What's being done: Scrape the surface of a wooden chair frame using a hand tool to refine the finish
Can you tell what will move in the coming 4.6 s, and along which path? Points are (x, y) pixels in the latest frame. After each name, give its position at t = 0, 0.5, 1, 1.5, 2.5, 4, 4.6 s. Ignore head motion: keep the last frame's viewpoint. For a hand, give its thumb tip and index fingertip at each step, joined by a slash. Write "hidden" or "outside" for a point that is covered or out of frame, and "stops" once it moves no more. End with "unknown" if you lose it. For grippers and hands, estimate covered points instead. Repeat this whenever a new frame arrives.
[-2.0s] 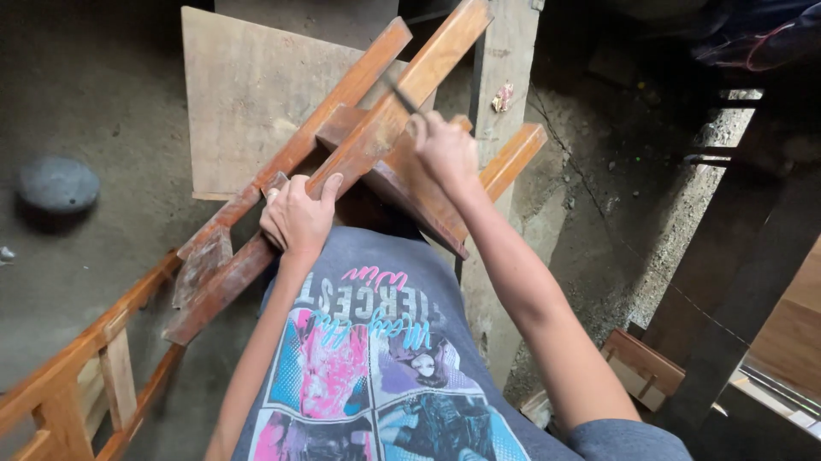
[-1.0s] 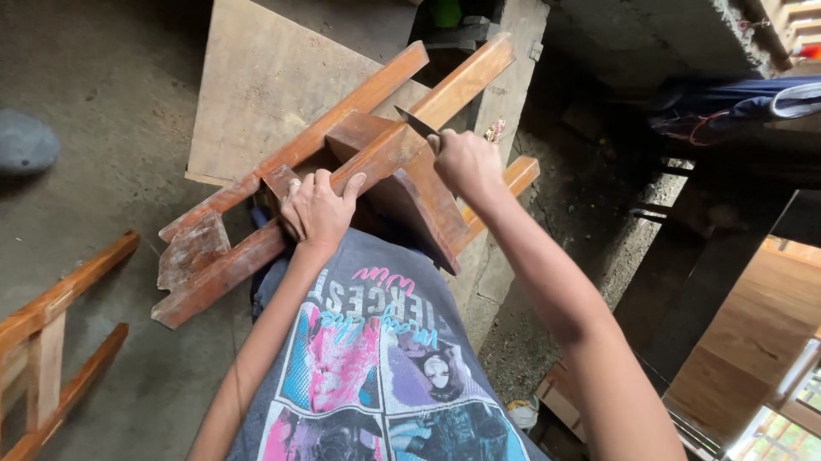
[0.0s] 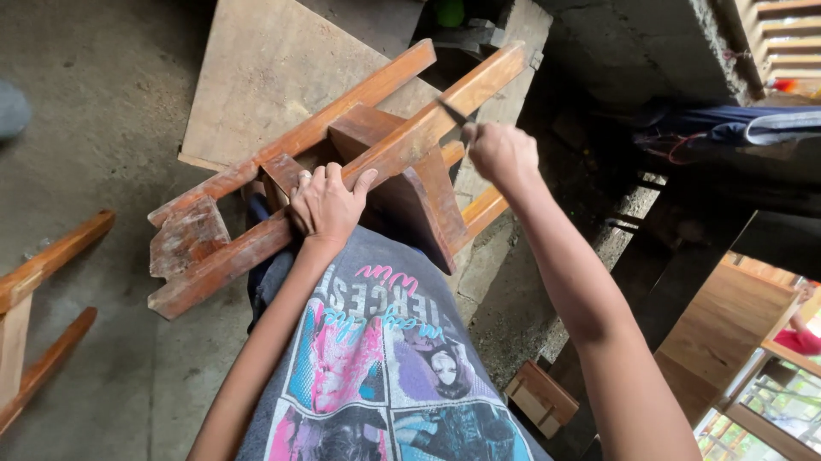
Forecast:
knife with wooden handle: (475, 132) (482, 133) (470, 143) (463, 144) (428, 160) (436, 166) (443, 166)
small wooden chair frame: (376, 166) (382, 165) (388, 166) (390, 165) (395, 175) stops
left hand: (377, 175)/(337, 183) (378, 177)/(337, 183) (379, 176)/(338, 182) (379, 176)/(337, 181) (305, 218)/(267, 232) stops
right hand: (465, 129)/(474, 146) (472, 127)/(478, 147) (463, 139)/(469, 157) (455, 140)/(462, 159) (421, 151)/(423, 163) (426, 158)/(430, 162) (434, 155)/(439, 169)

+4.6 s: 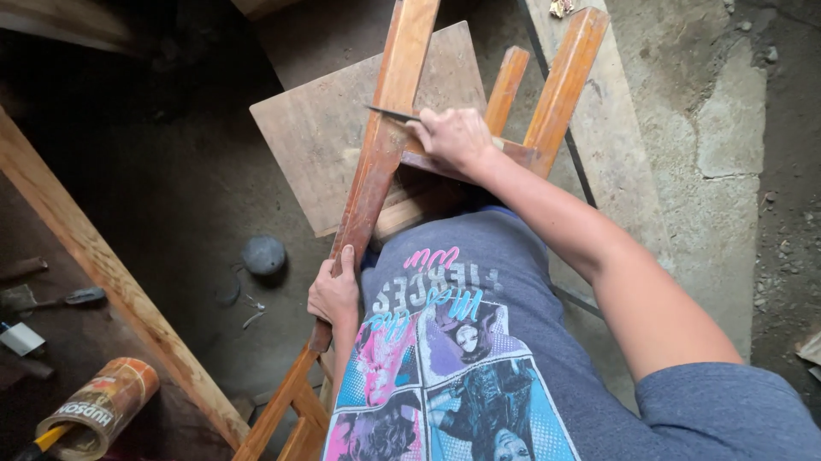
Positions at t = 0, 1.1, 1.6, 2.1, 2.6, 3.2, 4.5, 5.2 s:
knife with wooden handle: (431, 125) (427, 135) (438, 124) (443, 114) (444, 115) (434, 115) (438, 125) (435, 129)
small wooden chair frame: (408, 156) (406, 157) (406, 157) (406, 155) (401, 158) (390, 163) (384, 179) (383, 179)
right hand: (410, 126)/(433, 129) (410, 135)/(430, 142) (423, 119)/(439, 127) (422, 121)/(443, 128) (425, 116)/(452, 117) (419, 88)/(422, 101) (402, 126)/(428, 126) (397, 132)/(425, 132)

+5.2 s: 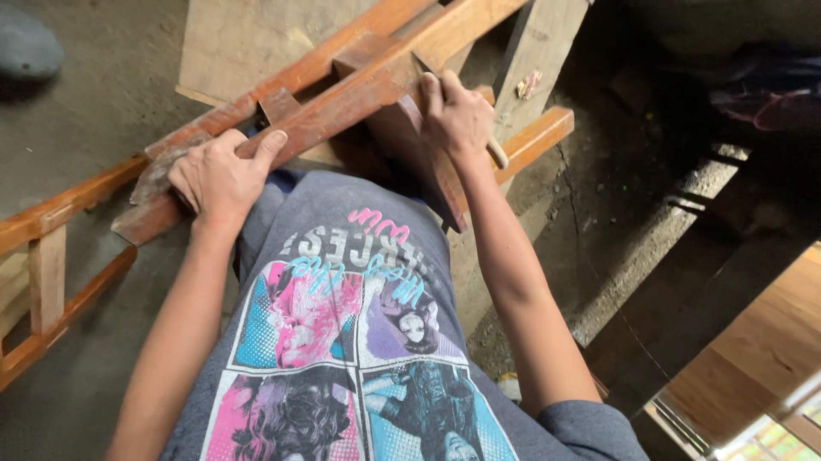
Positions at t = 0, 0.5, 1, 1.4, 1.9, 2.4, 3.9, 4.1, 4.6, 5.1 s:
knife with wooden handle: (457, 105) (455, 108) (470, 96) (460, 101) (468, 106) (451, 117) (447, 115) (466, 105) (447, 111) (494, 67)
small wooden chair frame: (372, 105) (372, 106) (375, 102) (372, 105) (374, 104) (381, 104) (391, 95) (394, 95) (388, 97) (388, 98)
right hand: (427, 76)/(442, 98) (430, 76)/(439, 100) (449, 60)/(460, 89) (437, 65)/(439, 87) (451, 68)/(449, 92) (421, 85)/(436, 103) (417, 76)/(420, 92) (452, 57)/(448, 84) (421, 63)/(426, 84) (447, 13)/(453, 49)

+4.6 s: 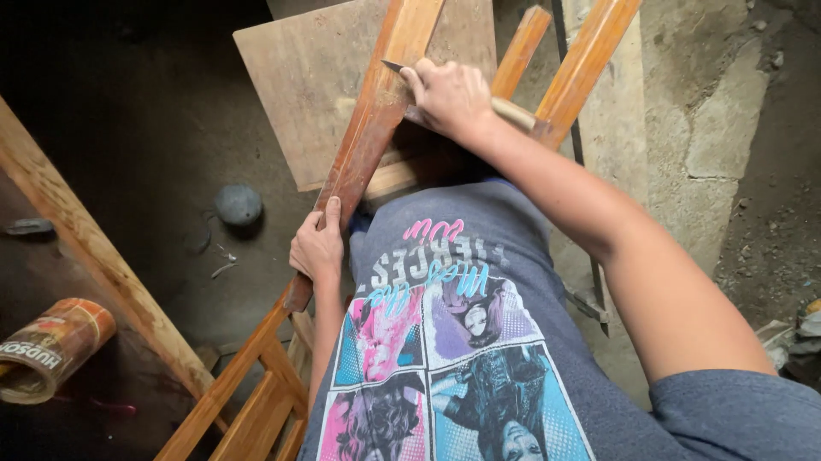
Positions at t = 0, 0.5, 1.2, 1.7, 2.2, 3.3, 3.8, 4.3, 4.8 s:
knife with wooden handle: (457, 92) (478, 17) (440, 69) (460, 37) (468, 47) (459, 75) outside (481, 5) (483, 20)
small wooden chair frame: (403, 115) (401, 118) (361, 151) (352, 155) (354, 151) (360, 151) stops
right hand: (404, 73)/(426, 81) (401, 13)/(433, 32) (374, 80)/(414, 79) (394, 44)/(431, 46) (393, 52)/(439, 51) (393, 70)/(434, 78) outside/(456, 1) (407, 7)/(450, 14) (414, 22)/(453, 36)

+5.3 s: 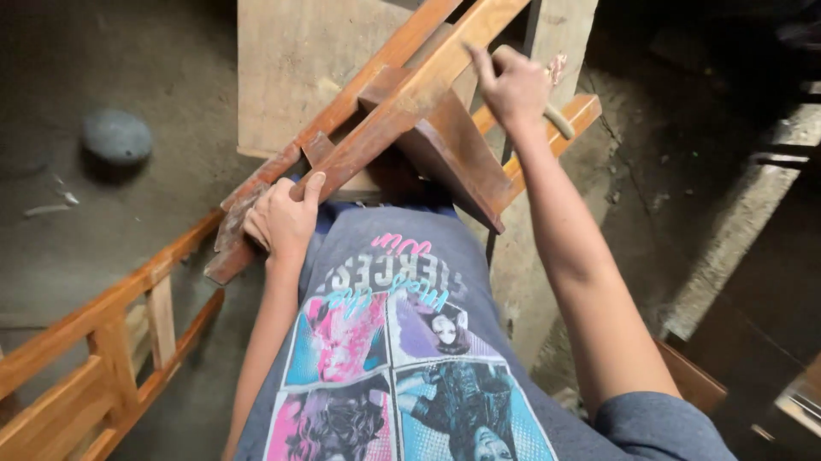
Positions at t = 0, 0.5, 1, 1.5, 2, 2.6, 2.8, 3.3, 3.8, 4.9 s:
knife with wooden handle: (521, 90) (488, 121) (488, 130) (499, 114) (494, 121) (490, 126) (485, 126) (495, 115) (501, 126) (500, 134)
small wooden chair frame: (400, 125) (416, 127) stops
left hand: (321, 176)/(293, 204) (325, 176)/(307, 192) stops
right hand: (468, 45)/(498, 85) (446, 99)/(462, 109) (449, 102)/(465, 120) (466, 79)/(479, 100) (456, 92)/(471, 111) (450, 96)/(458, 107) (445, 96)/(457, 106) (464, 74)/(475, 99) (467, 86)/(480, 112) (467, 99)/(480, 117)

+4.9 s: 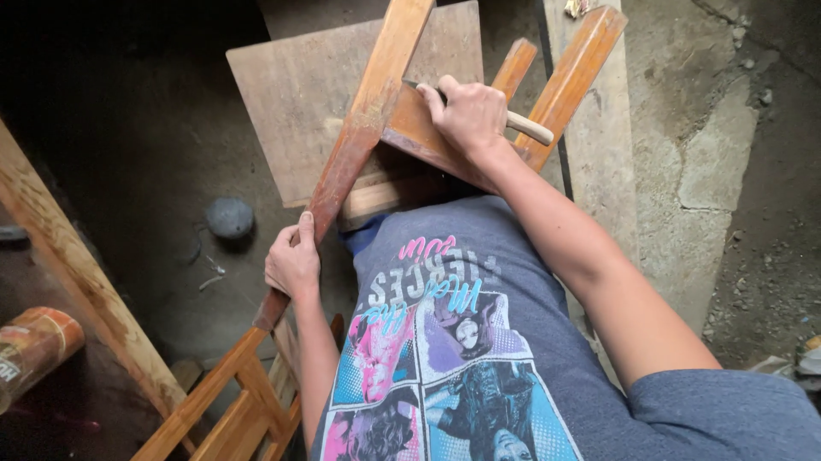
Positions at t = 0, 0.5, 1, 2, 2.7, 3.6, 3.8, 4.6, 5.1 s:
knife with wooden handle: (477, 109) (485, 104) (469, 116) (475, 106) (457, 120) (465, 100) (462, 108) stops
right hand: (422, 89)/(449, 100) (426, 83)/(459, 99) (409, 105)/(440, 116) (421, 86)/(447, 98) (400, 111)/(430, 120) (414, 79)/(439, 91) (410, 91)/(432, 103) (411, 80)/(440, 98) (410, 83)/(440, 101)

